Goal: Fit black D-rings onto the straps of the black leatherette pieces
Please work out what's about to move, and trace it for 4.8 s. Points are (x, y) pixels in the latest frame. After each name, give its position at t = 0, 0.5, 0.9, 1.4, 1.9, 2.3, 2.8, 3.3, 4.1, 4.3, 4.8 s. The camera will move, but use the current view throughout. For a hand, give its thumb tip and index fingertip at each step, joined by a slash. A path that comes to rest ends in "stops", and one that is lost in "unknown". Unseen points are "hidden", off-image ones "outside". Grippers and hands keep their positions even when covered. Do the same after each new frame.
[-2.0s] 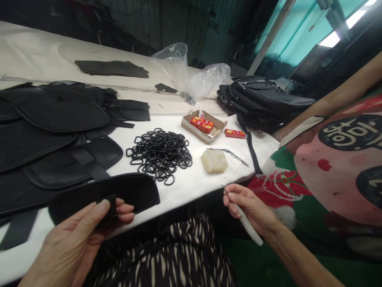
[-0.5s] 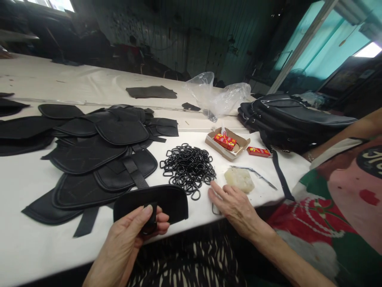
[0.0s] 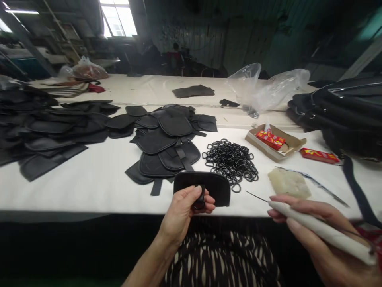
white-handled awl: (313, 226) (267, 230) (280, 248) (263, 218) (253, 211) (253, 212) (244, 245) (236, 243) (373, 250) outside (343, 205)
black leatherette piece with strap: (203, 188) (200, 196) (200, 199) (221, 201) (220, 200) (220, 201) (223, 201) (222, 200) (227, 194) (230, 190) (228, 189)
black D-ring: (199, 206) (195, 212) (197, 215) (222, 221) (221, 218) (221, 218) (222, 218) (221, 217) (225, 209) (229, 205) (226, 204)
left hand: (203, 186)/(208, 195) (199, 191)/(205, 199) (201, 195)/(206, 202) (224, 200)/(229, 205) (223, 197)/(228, 206) (221, 197)/(228, 205) (222, 198)/(227, 207) (226, 199)/(227, 210) (229, 195)/(232, 197) (229, 194)/(234, 193) (226, 193)/(233, 193)
right hand: (283, 216)/(284, 206) (245, 220)/(247, 221) (251, 228)/(249, 222) (249, 199)/(247, 191) (242, 193)/(239, 193) (242, 193)/(239, 194) (234, 227)/(226, 225) (223, 224)/(224, 224) (326, 213)/(322, 218) (338, 207)/(333, 219) (316, 183)/(316, 194)

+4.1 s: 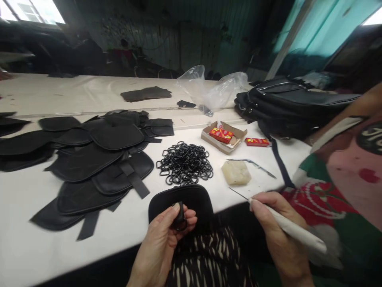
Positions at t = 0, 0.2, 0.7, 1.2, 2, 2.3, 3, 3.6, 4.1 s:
white-handled awl: (286, 225) (294, 213) (271, 187) (269, 187) (236, 217) (229, 215) (267, 198) (212, 254) (200, 250)
black leatherette piece with strap: (181, 207) (186, 200) (185, 198) (185, 199) (181, 208) (180, 209) (179, 216) stops
black D-ring: (179, 226) (184, 218) (181, 218) (182, 218) (183, 228) (181, 230) hidden hidden hidden
left hand: (182, 207)/(187, 208) (185, 205)/(189, 203) (182, 205)/(188, 203) (181, 204)/(188, 203) (181, 209)/(193, 211) (181, 208)/(192, 213) (177, 211)/(186, 226) (182, 211)/(188, 224) (182, 216)/(189, 230)
right hand: (257, 202)/(257, 206) (266, 192)/(265, 204) (253, 173)/(255, 183) (252, 174)/(253, 182) (212, 207)/(212, 213) (206, 209)/(207, 218) (268, 185)/(272, 205) (195, 236)/(188, 224) (187, 241)/(181, 238)

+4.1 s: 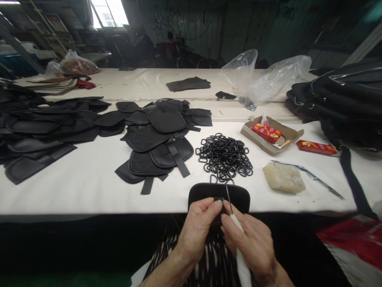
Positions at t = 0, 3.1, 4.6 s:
white-handled awl: (238, 235) (255, 242) (213, 187)
black leatherette piece with strap: (219, 199) (63, 120) (63, 120)
black leatherette piece with strap: (171, 152) (177, 177) (189, 219)
left hand: (223, 199)/(228, 214) (183, 162)/(186, 159) (197, 184)/(197, 192)
right hand: (225, 223)/(220, 218) (242, 233)/(242, 227) (219, 180)/(210, 178)

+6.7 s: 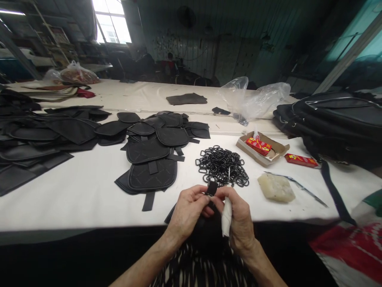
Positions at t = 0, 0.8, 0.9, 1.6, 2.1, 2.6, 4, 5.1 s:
white-handled awl: (227, 211) (259, 203) (256, 205) (241, 257) (233, 238) (236, 233) (241, 238) (237, 247)
black leatherette piece with strap: (206, 227) (230, 212) (228, 209) (220, 210) (218, 204) (217, 205) stops
black D-ring: (211, 197) (232, 189) (230, 191) (215, 226) (217, 221) hidden (215, 227) (216, 227)
left hand: (213, 197)/(213, 193) (224, 204)/(225, 222) (220, 202)/(231, 223) (219, 205)/(226, 214) (217, 202)/(226, 210) (219, 209)/(224, 224) (222, 205)/(228, 220) (221, 206)/(228, 221)
right hand: (217, 198)/(217, 199) (238, 189)/(242, 188) (236, 192)/(240, 193) (228, 244)/(222, 253) (226, 222)/(221, 218) (229, 217)/(227, 221) (233, 221)/(229, 221) (227, 228)/(225, 229)

